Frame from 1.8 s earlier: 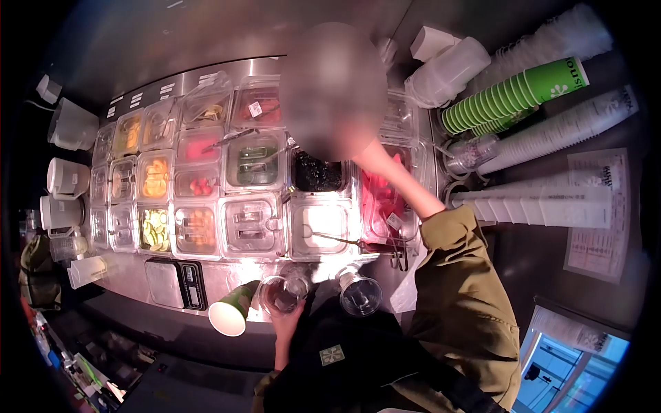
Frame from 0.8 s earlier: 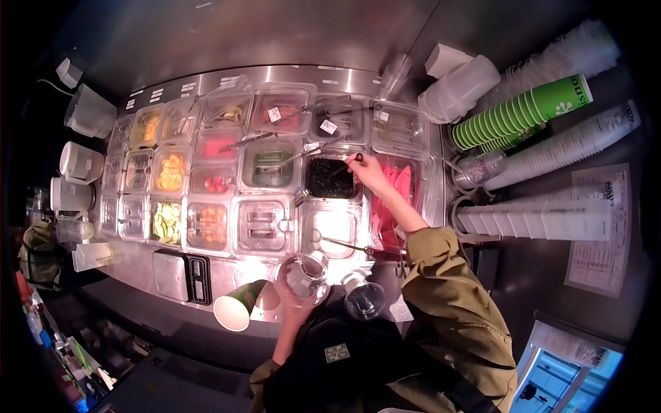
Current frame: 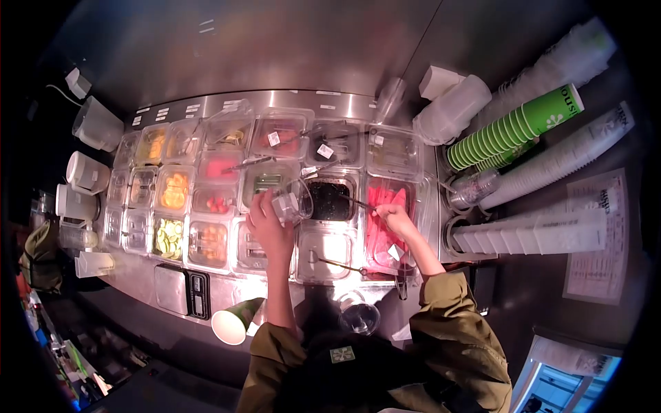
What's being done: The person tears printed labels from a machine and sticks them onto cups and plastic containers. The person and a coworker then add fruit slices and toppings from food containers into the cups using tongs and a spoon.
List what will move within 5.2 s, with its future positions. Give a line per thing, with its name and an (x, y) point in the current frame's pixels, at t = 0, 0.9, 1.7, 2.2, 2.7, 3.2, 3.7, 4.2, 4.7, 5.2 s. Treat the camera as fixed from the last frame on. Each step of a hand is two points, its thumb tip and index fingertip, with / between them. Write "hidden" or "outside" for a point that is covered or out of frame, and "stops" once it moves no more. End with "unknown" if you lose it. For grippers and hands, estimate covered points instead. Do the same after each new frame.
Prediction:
clear plastic cup: (290, 202) (280, 186) (282, 188) (302, 186) (295, 184) (273, 181) stops
long-handled metal ladle: (358, 202) (356, 201) (347, 201) (330, 199) (327, 184) (340, 218) (333, 207) (339, 209) (337, 204) (338, 216)
left hand: (285, 220)/(268, 191) (293, 201)/(265, 177) (290, 204)/(265, 179) (298, 201)/(280, 172) (302, 202)/(278, 173) (280, 203)/(253, 179) (285, 200)/(258, 177) (283, 203)/(258, 178) (282, 206)/(260, 178) (280, 208)/(258, 181)
right hand: (379, 210)/(374, 215) (367, 205)/(366, 207) (368, 208)/(361, 212) (369, 222)/(362, 209) (372, 202)/(362, 203) (359, 222)/(357, 222) (345, 208)/(339, 213) (357, 212)/(349, 216) (346, 211)/(345, 211) (347, 213)/(343, 219)

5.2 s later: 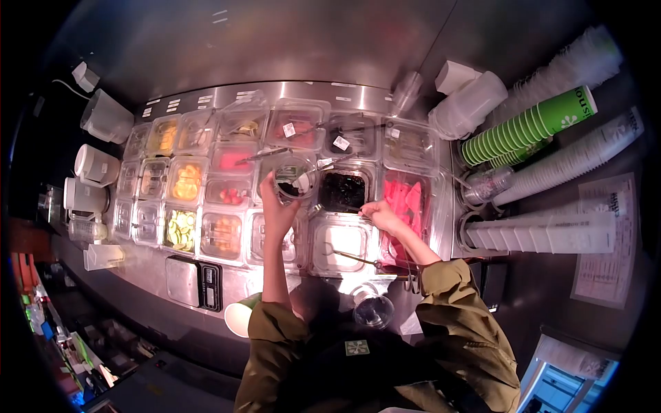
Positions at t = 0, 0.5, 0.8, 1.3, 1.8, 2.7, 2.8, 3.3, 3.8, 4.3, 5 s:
clear plastic cup: (293, 178) (302, 179) (318, 179) (314, 178) (288, 222) (283, 314) stops
clear plastic cup: (373, 310) (373, 310) (373, 310) (373, 310) (373, 310) (373, 310) (373, 310) (371, 310) (316, 197) (308, 175) (291, 186)
long-handled metal ladle: (353, 209) (366, 199) (358, 187) (340, 188) (344, 181) (365, 200) (368, 202) (359, 201) (371, 185) (354, 179) (359, 201)
left hand: (296, 199)/(275, 172) (300, 197)/(281, 170) (312, 193)/(295, 165) (324, 196)/(297, 167) (318, 232)/(273, 211) (347, 334)/(335, 314) (358, 332)/(346, 304) (376, 322)/(362, 290) (316, 209)/(304, 181) (328, 189)/(287, 164) (314, 199)/(271, 181)
right hand: (363, 205)/(359, 211) (389, 209)/(382, 214) (396, 210)/(389, 206) (388, 214)/(374, 195) (396, 206)/(385, 214) (377, 205)/(367, 198) (381, 202)/(370, 198) (379, 205)/(369, 204) (403, 199)/(393, 196) (404, 201)/(390, 187) (374, 205)/(362, 198)

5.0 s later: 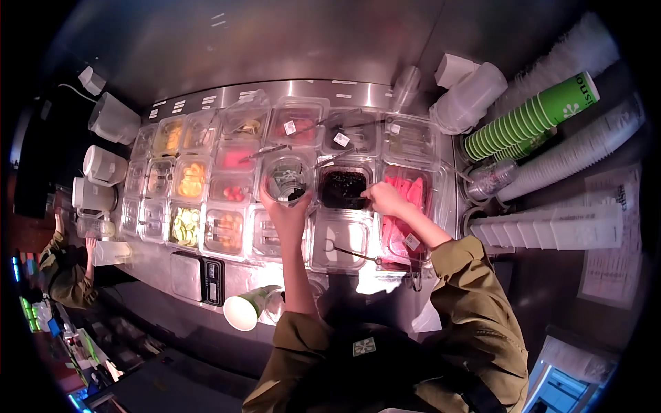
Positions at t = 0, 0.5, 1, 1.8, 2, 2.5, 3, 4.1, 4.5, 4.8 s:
clear plastic cup: (287, 181) (289, 178) (306, 184) (289, 178) (283, 180) (286, 180) (289, 177) (306, 169) (290, 174) (281, 180)
long-handled metal ladle: (358, 196) (367, 192) (374, 195) (362, 173) (356, 196) (357, 198) (357, 199) (330, 179) (374, 173) (369, 193)
left hand: (310, 193)/(268, 176) (310, 193)/(270, 171) (313, 197)/(289, 167) (309, 192)/(270, 168) (305, 194)/(264, 172) (306, 195)/(266, 172) (310, 193)/(271, 170) (324, 184)/(286, 156) (311, 185)/(271, 165) (303, 191)/(260, 173)
right hand: (373, 200)/(362, 194) (387, 195)/(377, 195) (395, 204)/(386, 200) (395, 191)/(383, 179) (371, 203)/(362, 195) (374, 198)/(364, 198) (371, 199)/(362, 199) (385, 205)/(360, 182) (402, 193)/(392, 188) (372, 177)/(372, 174)

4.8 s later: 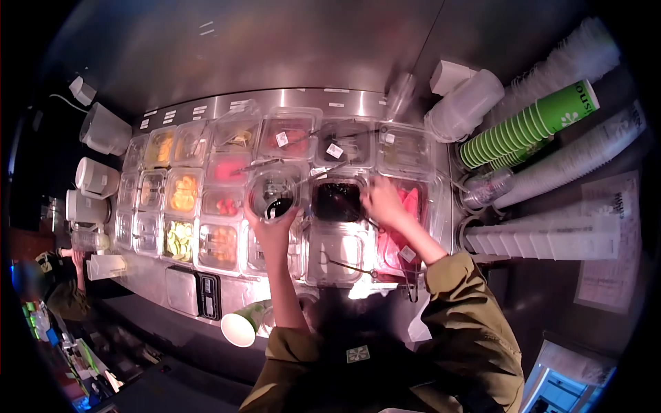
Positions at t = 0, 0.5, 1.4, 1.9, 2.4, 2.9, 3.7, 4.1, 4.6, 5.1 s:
clear plastic cup: (274, 198) (262, 196) (280, 189) (285, 188) (290, 187) (289, 188) (307, 156) (315, 145) (273, 180) (272, 189)
long-handled metal ladle: (364, 206) (366, 225) stops
clear container lid with white label: (346, 145) (344, 137) (350, 104) stops
black plastic spoon: (354, 134) (352, 134) (350, 133) (348, 137) (395, 98) (356, 134) (357, 146) (348, 130) (347, 134) (344, 149)
left hand: (296, 209)/(252, 191) (287, 206)/(240, 189) (304, 200)/(255, 178) (311, 199)/(259, 178) (317, 200)/(265, 176) (316, 199)/(265, 177) (318, 165)/(289, 138) (328, 150)/(301, 124) (295, 177)/(251, 180) (303, 196)/(263, 210)
right hand: (366, 191)/(367, 187) (352, 141)/(350, 137) (371, 132)/(369, 128) (370, 136)/(360, 130) (382, 115)/(379, 112) (374, 142)/(372, 140) (372, 152)/(369, 151) (386, 149)/(379, 140) (382, 151)/(377, 148) (364, 152)/(360, 151)

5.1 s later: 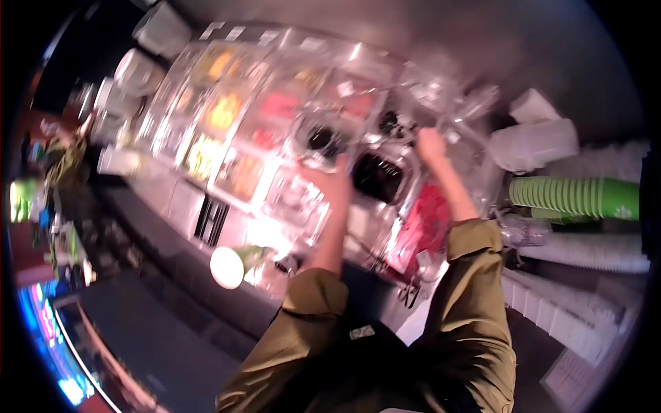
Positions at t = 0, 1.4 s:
clear plastic cup: (277, 272) (354, 179)
black plastic spoon: (407, 128) (423, 135)
left hand: (350, 159)/(302, 156) (366, 207)/(326, 164)
right hand: (424, 140)/(421, 137) (441, 150)/(437, 147)

